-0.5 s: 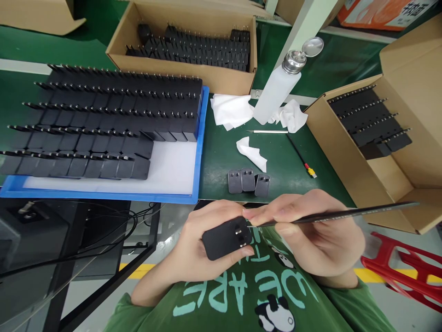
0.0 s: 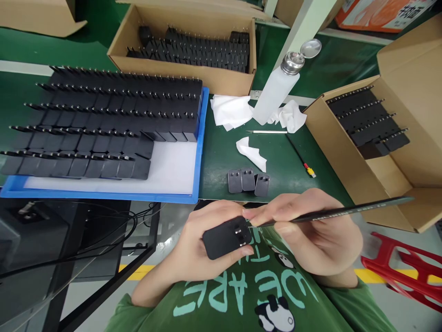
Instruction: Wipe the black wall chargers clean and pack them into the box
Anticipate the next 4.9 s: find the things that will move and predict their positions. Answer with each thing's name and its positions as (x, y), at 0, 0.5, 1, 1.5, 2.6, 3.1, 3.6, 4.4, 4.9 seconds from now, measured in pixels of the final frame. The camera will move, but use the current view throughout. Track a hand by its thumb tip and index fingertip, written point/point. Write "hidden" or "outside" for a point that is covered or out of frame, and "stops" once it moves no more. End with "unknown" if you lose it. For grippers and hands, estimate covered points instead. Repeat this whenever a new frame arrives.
black wall charger: (227, 237) (205, 210) (214, 197) (212, 184) (187, 183) (176, 190) (221, 207) (208, 230) (215, 226)
black tweezers: (333, 213) (306, 174) (302, 171) (294, 165) stops
white cleaning wipe: (251, 153) (251, 153) (263, 146) (216, 181) (215, 198) (214, 195) (213, 191) (304, 188) (238, 191)
left hand: (254, 253)/(254, 219) (226, 210)/(224, 194) (233, 194)/(231, 181) (234, 187)/(228, 172) (210, 178)/(204, 163) (215, 200)/(192, 167) (248, 216)/(236, 189) (234, 216)/(230, 198) (232, 213)/(233, 194)
right hand: (273, 225)/(274, 221) (300, 174)/(312, 183) (253, 145)/(251, 149) (233, 175)/(210, 175) (238, 190)/(213, 190) unknown

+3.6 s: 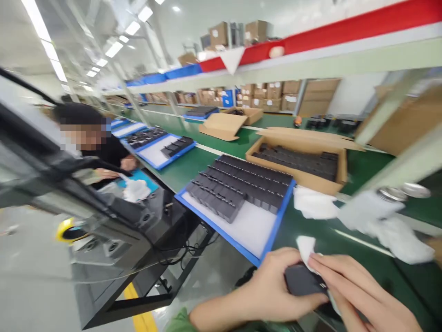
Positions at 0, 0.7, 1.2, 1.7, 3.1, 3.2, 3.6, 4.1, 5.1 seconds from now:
black wall charger: (304, 279) (298, 286) (302, 289) (305, 294) (318, 325) (314, 313) (303, 272) (322, 313) outside
black tweezers: (393, 284) (393, 284) (393, 284) (393, 284) (393, 284) (393, 284) (386, 297) outside outside
white cleaning wipe: (311, 256) (392, 293) (326, 270) hidden (311, 286) (332, 288) (344, 256) stops
left hand: (334, 306)/(321, 272) (319, 295)/(322, 270) (314, 292)/(322, 270) (318, 297)/(325, 273) outside/(343, 318) outside/(337, 311) (329, 304)/(314, 272) outside/(328, 299) outside/(336, 324)
right hand: (332, 282)/(307, 264) outside/(419, 301) (341, 305)/(325, 294) unknown

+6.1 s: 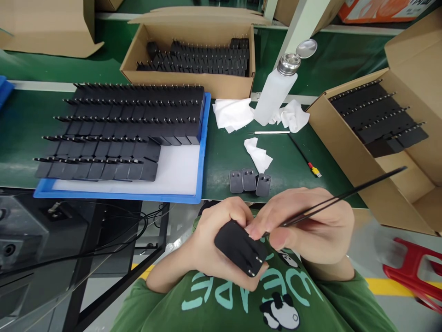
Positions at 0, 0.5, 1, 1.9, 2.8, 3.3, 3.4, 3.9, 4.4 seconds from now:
black wall charger: (240, 247) (240, 246) (247, 247) (247, 242) (247, 243) (247, 243) (248, 244) (248, 242) (236, 223)
black tweezers: (336, 200) (328, 197) (326, 185) hidden (311, 222) (308, 224) (308, 226) (310, 226) (341, 165)
left hand: (264, 265)/(242, 232) (262, 266)/(241, 232) (264, 259)/(246, 228) (259, 256)/(248, 220) (257, 255)/(243, 222) (257, 256)/(244, 220) (258, 257)/(243, 223) (260, 256)/(243, 222) (268, 239)/(235, 214)

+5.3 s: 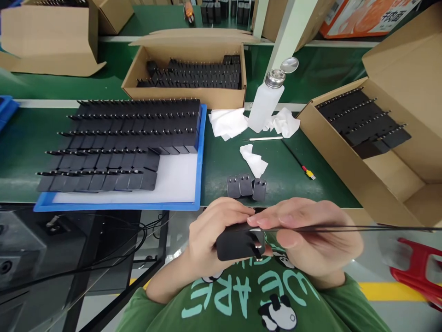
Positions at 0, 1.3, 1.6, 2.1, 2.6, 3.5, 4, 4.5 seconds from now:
black wall charger: (240, 242) (238, 237) (233, 202) (238, 220) (236, 216) (236, 218) (229, 215) (229, 214)
black tweezers: (345, 229) (338, 222) (348, 209) (341, 229) (284, 300) (298, 279) (306, 266) (306, 266)
left hand: (269, 255)/(256, 223) (267, 253)/(253, 221) (251, 216)/(233, 203) (261, 238)/(249, 196) (250, 218)/(245, 197) (258, 224)/(238, 193) (247, 209)/(227, 197) (247, 209)/(228, 196)
right hand: (270, 239)/(284, 218) (277, 232)/(290, 215) (339, 212)/(330, 203) (297, 236)/(304, 215) (252, 257)/(268, 266) unknown

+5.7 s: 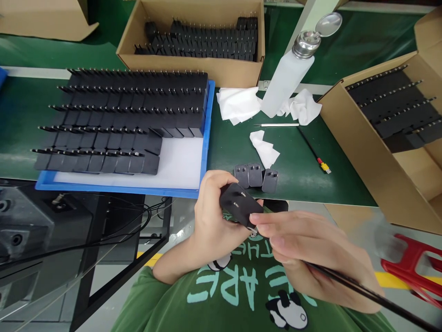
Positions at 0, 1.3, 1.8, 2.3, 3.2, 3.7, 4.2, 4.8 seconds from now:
black wall charger: (241, 206) (240, 206) (241, 207) (240, 202) (254, 216) (271, 220) (260, 217) (240, 189)
black tweezers: (342, 279) (338, 281) (340, 281) (307, 239) (286, 273) (298, 276) (288, 269) (303, 201)
left hand: (261, 202)/(239, 188) (255, 202)/(238, 190) (258, 201)/(240, 190) (267, 230)/(242, 179) (253, 236)/(268, 185) (273, 240)/(290, 179) (253, 191)/(284, 173) (262, 218)/(241, 174)
right hand: (275, 243)/(269, 246) (275, 234)/(270, 246) (276, 240)/(267, 249) (283, 215)/(274, 188) (264, 218)/(269, 193) (277, 220)/(292, 199) (265, 217)/(273, 198) (278, 196)/(278, 167)

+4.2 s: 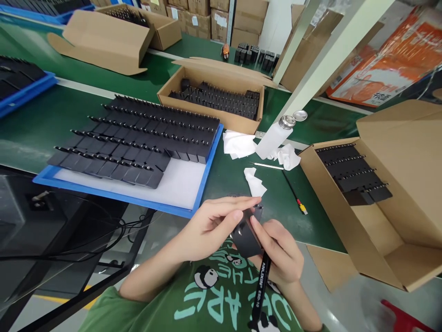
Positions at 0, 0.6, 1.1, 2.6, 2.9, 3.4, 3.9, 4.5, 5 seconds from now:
black wall charger: (245, 234) (233, 212) (217, 203) hidden hidden hidden hidden hidden hidden
black tweezers: (262, 284) (279, 230) (270, 190) stops
white cleaning wipe: (254, 182) (254, 182) (254, 182) (254, 182) (254, 182) (254, 182) (254, 182) (254, 182) (261, 220)
row of three black wall chargers: (255, 211) (255, 211) (255, 211) (249, 190) (248, 194) (250, 196) (250, 198) (251, 199) (256, 200)
left hand: (243, 212)/(265, 202) (247, 239)/(235, 199) (225, 213)/(225, 194) (239, 206)/(244, 193) (241, 208)/(244, 193) (243, 208)/(244, 193) (243, 213)/(245, 194) (242, 215)/(244, 196) (251, 215)/(254, 197)
right hand: (249, 240)/(256, 220) (261, 224)/(263, 199) (256, 225)/(262, 193) (247, 215)/(246, 206) (249, 223)/(249, 210) (249, 223)/(247, 208) (252, 221)/(252, 211) (261, 187)/(259, 180) (263, 221)/(263, 218)

